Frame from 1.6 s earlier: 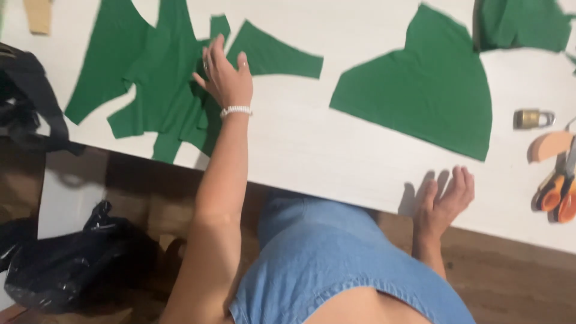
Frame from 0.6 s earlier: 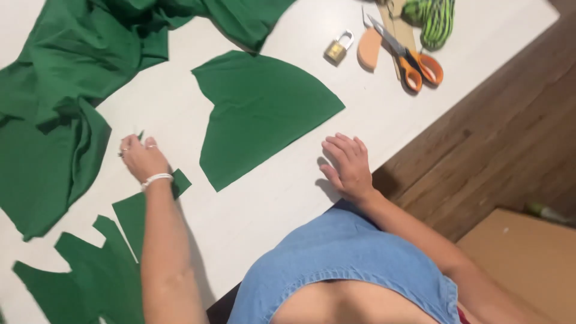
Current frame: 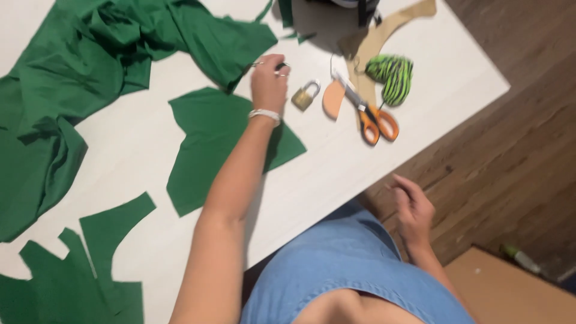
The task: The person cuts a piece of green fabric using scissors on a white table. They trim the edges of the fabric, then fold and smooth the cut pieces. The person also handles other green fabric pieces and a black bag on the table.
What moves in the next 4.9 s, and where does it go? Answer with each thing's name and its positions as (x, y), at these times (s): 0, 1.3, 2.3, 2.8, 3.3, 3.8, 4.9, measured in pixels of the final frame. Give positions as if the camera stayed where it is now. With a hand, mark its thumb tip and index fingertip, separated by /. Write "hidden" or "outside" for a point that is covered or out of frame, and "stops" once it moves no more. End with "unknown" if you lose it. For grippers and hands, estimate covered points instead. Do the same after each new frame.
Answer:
orange-handled scissors: (367, 112) (367, 112) (369, 118) (369, 104) (338, 177) (329, 191) (321, 192)
left hand: (285, 69)/(285, 58) (265, 126)/(256, 112) (311, 207)/(313, 197) (236, 248)/(236, 237) (229, 221)/(217, 207) (225, 209)/(212, 191) (228, 207)/(213, 190)
right hand: (400, 190)/(396, 178) (559, 126)/(523, 113) (394, 142)/(388, 136) (370, 126)/(380, 117) (332, 195)/(331, 185) (325, 214)/(328, 189) (314, 214)/(317, 191)

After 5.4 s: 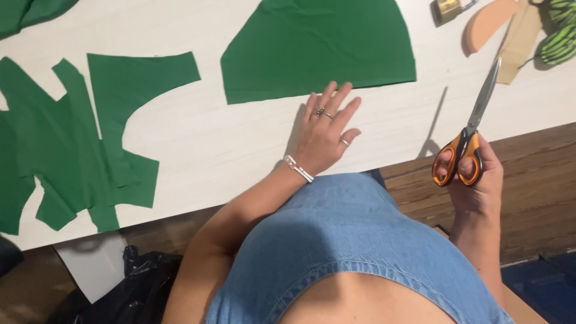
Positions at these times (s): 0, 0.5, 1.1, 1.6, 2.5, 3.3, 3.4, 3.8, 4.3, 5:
orange-handled scissors: (468, 135) (504, 109) (506, 97) (496, 74) (487, 58) (484, 55) stops
left hand: (359, 130)/(358, 101) (405, 116)/(401, 89) (419, 106)/(410, 81) (419, 106)/(410, 83) (417, 107)/(409, 85) (392, 109)/(378, 79) (393, 111)/(380, 82) (390, 108)/(381, 85) (400, 112)/(392, 86) (405, 113)/(398, 88)
right hand: (458, 155)/(461, 137) (520, 137)/(499, 104) (539, 117)/(502, 96) (533, 85)/(497, 72) (526, 57)/(485, 52) (525, 55)/(484, 51) stops

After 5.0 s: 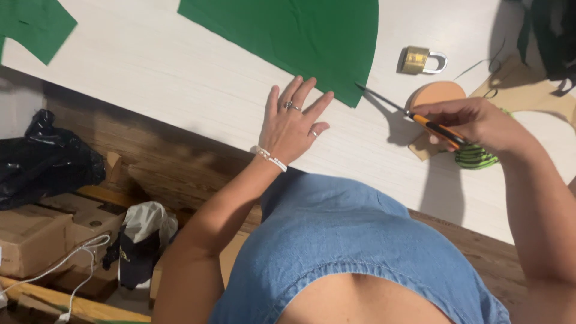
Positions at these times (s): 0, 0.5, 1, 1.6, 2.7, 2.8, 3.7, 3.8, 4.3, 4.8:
orange-handled scissors: (411, 115) (408, 115) (406, 113) (406, 111) (400, 109) (399, 109) (400, 109) (397, 107) (388, 103) (388, 105)
right hand: (436, 132)/(415, 112) (429, 131)/(412, 111) (427, 130)/(410, 110) (425, 136)/(406, 107) (421, 126)/(400, 106) (415, 128)/(398, 105) (418, 129)/(399, 104) (417, 123)/(398, 104) (410, 122)/(388, 101) (409, 129)/(388, 102)

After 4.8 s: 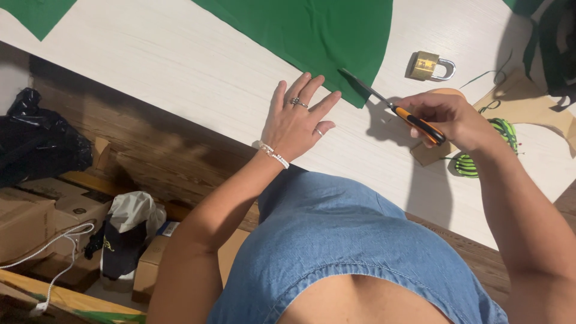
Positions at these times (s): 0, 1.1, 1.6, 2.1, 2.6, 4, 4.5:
orange-handled scissors: (394, 108) (395, 111) (388, 104) (386, 104) (388, 103) (383, 99) (373, 93)
left hand: (330, 124)/(337, 94) (330, 123)/(337, 95) (331, 124)/(337, 95) (331, 123)/(337, 95) (312, 107)/(311, 72) stops
right hand: (413, 133)/(394, 105) (414, 130)/(397, 110) (405, 124)/(390, 105) (405, 123)/(387, 103) (405, 123)/(387, 102) (403, 116)/(386, 99) (392, 112)/(374, 94)

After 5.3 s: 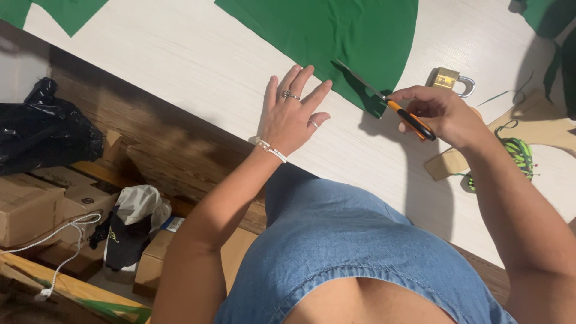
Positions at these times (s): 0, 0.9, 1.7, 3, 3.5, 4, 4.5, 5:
orange-handled scissors: (388, 102) (381, 95) (373, 90) (366, 85) (367, 85) (357, 77) (354, 75) (354, 72)
left hand: (328, 113)/(328, 84) (327, 113)/(329, 85) (328, 114)/(328, 84) (295, 83)/(288, 43) (292, 79)/(284, 45) stops
right hand: (402, 123)/(387, 103) (401, 115)/(381, 96) (385, 113)/(371, 91) (379, 109)/(366, 85) (380, 108)/(368, 85) (368, 101)/(357, 79) (367, 99)/(356, 77) (366, 96)/(355, 75)

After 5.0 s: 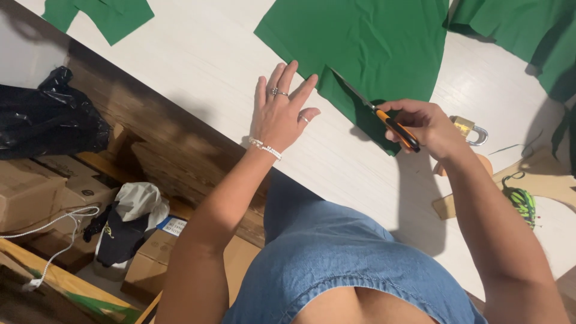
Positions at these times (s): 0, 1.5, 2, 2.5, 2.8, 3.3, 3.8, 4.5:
orange-handled scissors: (377, 111) (358, 96) (353, 92) (349, 90) (349, 91) (348, 88) (342, 84) (344, 83)
left hand: (317, 110)/(314, 78) (319, 110)/(315, 76) (319, 110)/(314, 77) (319, 110)/(314, 77) (318, 109)/(314, 77) (319, 110)/(315, 78) (319, 110)/(314, 77) (288, 80)/(281, 47)
right hand: (387, 135)/(378, 113) (370, 122)/(363, 97) (363, 117)/(357, 92) (357, 117)/(353, 91) (357, 118)/(352, 92) (357, 113)/(351, 89) (349, 109)/(343, 86) (353, 108)/(344, 85)

